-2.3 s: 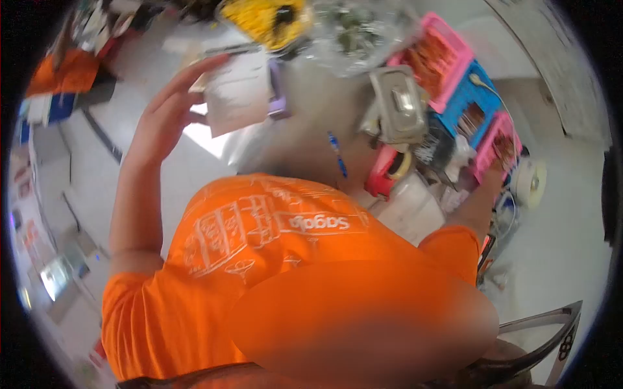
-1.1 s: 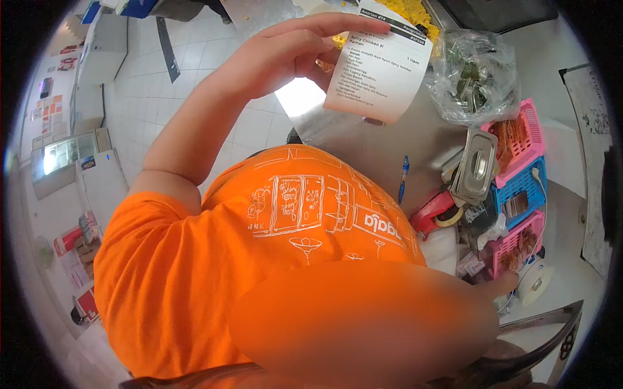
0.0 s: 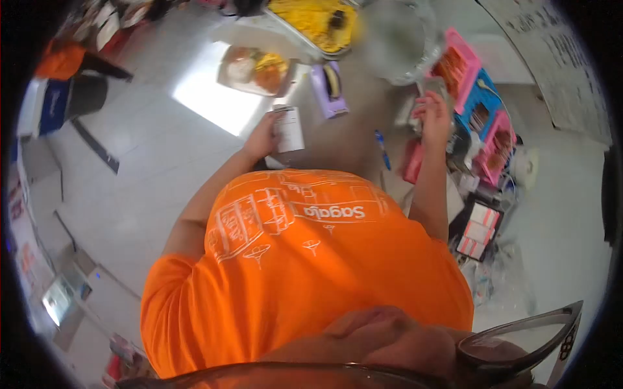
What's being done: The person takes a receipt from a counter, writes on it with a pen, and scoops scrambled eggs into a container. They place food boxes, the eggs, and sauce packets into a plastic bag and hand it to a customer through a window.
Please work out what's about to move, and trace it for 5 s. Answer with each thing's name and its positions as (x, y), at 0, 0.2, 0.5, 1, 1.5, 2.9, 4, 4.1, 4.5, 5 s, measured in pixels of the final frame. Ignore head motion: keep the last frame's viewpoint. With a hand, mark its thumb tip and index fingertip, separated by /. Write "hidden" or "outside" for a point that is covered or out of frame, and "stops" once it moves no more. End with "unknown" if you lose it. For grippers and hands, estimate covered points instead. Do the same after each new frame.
blue pen: (383, 149) (383, 149) (383, 149) (383, 149) (383, 149) (304, 138) (300, 157) (301, 158) (312, 158) (302, 115)
orange sauce packet: hidden hidden hidden (438, 66) (387, 90) (248, 88) (248, 88) (248, 88) (248, 88) hidden
left hand: (280, 134)/(283, 114) (290, 132)/(288, 113) (295, 129)/(289, 110) (294, 129)/(287, 110) (286, 135)/(292, 111) (282, 138)/(291, 107) (281, 140)/(291, 108) (281, 140)/(291, 109) (282, 140)/(292, 108) (259, 59)/(256, 40)
right hand: (429, 98)/(426, 91) (466, 87)/(466, 86) (443, 68)/(446, 68) (437, 73)/(434, 69) (393, 79)/(386, 74) (292, 119)/(295, 126) (294, 139)/(295, 145) (295, 140)/(296, 147) (307, 137)/(306, 144) (294, 129)/(306, 121)

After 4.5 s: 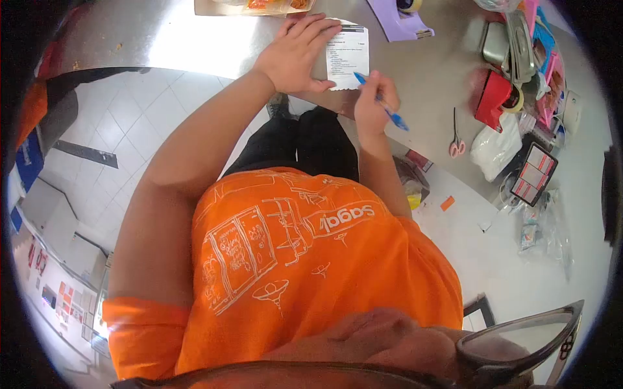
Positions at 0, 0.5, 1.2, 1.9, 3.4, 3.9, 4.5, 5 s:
white printed receipt: (348, 56) (348, 56) (348, 56) (348, 56) (348, 56) (348, 56) (353, 56) outside
cream and red food box: (253, 6) outside outside outside outside outside outside outside
blue pen: (382, 101) (359, 37) stops
left hand: (329, 77)/(342, 26) outside outside (215, 13)/outside (238, 10)/outside (225, 16)/outside (340, 50)/(336, 14) outside
right hand: (369, 70)/(367, 79) (352, 60)/(368, 46) outside (251, 7)/outside (276, 37)/(267, 48) (284, 7)/(296, 8) (427, 51)/(420, 52) (423, 30)/(430, 31)

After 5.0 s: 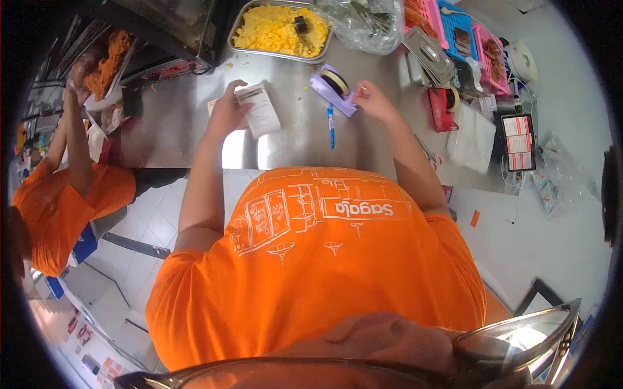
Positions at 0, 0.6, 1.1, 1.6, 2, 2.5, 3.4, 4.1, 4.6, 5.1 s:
white printed receipt: (259, 109) (237, 117) (240, 116) (244, 116) (331, 148) (415, 133) (411, 142) stops
cream and red food box: (237, 110) (237, 110) (232, 110) (234, 111) (317, 143) (408, 129) stops
red fried chicken box: (111, 119) (111, 119) (111, 119) (111, 119) (111, 119) (111, 119) (209, 105) (217, 102) stops
creased white receipt: hidden hidden hidden hidden hidden (144, 105) hidden (214, 121) (224, 129) (215, 121)
left hand: (252, 105)/(247, 90) (231, 128)/(230, 107) (231, 126)/(223, 99) (231, 128)/(222, 104) (198, 149)/(191, 136) (152, 112)/(134, 111) (186, 131)/(186, 128) (199, 125)/(203, 120) (210, 133)/(216, 115) (205, 120)/(200, 97)
right hand: (354, 99)/(359, 96) (294, 132)/(295, 125) (237, 108)/(244, 99) (246, 124)/(238, 98) (318, 165)/(323, 144) (403, 130)/(421, 133) (242, 106)/(255, 99) (218, 125)/(214, 128) (234, 115)/(236, 113) (217, 123)/(220, 121)

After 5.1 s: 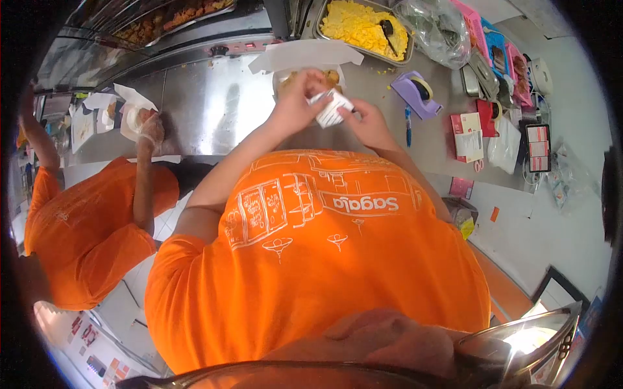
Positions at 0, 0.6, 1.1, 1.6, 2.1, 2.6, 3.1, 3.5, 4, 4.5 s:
blue pen: (408, 126) (408, 126) (408, 126) (404, 130) (385, 129) (386, 136) (388, 139) (382, 137) (387, 141) (383, 144)
creased white receipt: (332, 108) (352, 82) (378, 103) stops
left hand: (330, 104)/(324, 78) (339, 80)/(333, 49) (369, 114)/(374, 104) (364, 121)/(369, 101) stops
right hand: (339, 110)/(340, 109) (358, 87)/(359, 76) (385, 107)/(388, 109) (386, 133)/(388, 133) (371, 118)/(377, 117) (373, 121)/(380, 119) (373, 126)/(378, 124) (371, 123)/(376, 121) (372, 124)/(378, 123) (370, 128)/(375, 126)

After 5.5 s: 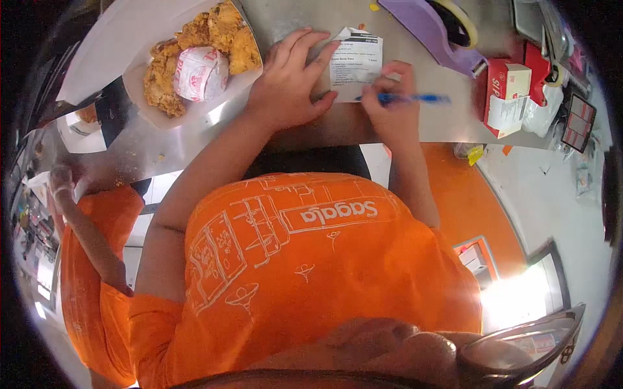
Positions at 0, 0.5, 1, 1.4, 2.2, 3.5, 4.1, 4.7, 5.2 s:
blue pen: (404, 98) (348, 81) stops
red fried chicken box: (197, 65) (197, 65) (197, 65) (197, 65) (197, 65) (197, 65) (197, 65) (191, 67) (239, 73)
clear packet of greens: hidden hidden hidden (246, 48) (188, 42) (188, 42) (188, 42) (188, 42) hidden
orange sauce packet: hidden hidden hidden hidden hidden hidden (535, 77) (143, 122) hidden
left hand: (328, 90)/(341, 44) (309, 104)/(320, 49) (305, 95)/(311, 49) (308, 97)/(304, 53) (331, 83)/(343, 43) (329, 82)/(340, 41) (324, 93)/(332, 66) (78, 113)/(52, 102) (210, 139)/(206, 128)
right hand: (359, 91)/(380, 74) (553, 117)/(549, 100) unknown

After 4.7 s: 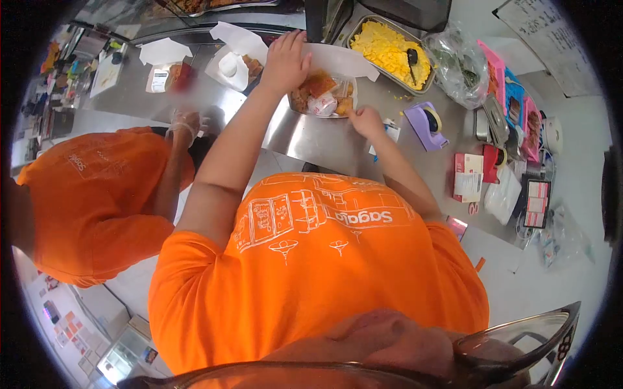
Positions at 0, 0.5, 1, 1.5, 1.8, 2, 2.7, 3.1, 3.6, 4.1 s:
red fried chicken box: (322, 94) (337, 113) (334, 112) (339, 123) (341, 120) (340, 123) (341, 113) (349, 112) (343, 111) (331, 111)
left hand: (306, 56)/(306, 41) (317, 124)/(312, 123) (304, 102)/(298, 110) (323, 146)/(333, 107) (324, 138)/(340, 115) (326, 140)/(339, 118) (339, 134)/(338, 111) (345, 134)/(343, 111) (340, 136)/(347, 122) (383, 130)/(388, 124)
right hand: (348, 106)/(357, 111) (367, 107)/(375, 106) (360, 110)/(360, 118) (346, 144)/(350, 114) (349, 140)/(343, 117) (352, 141)/(350, 124) (445, 152)/(441, 151) (365, 148)/(358, 152) (363, 130)/(369, 129) (444, 146)/(439, 149)

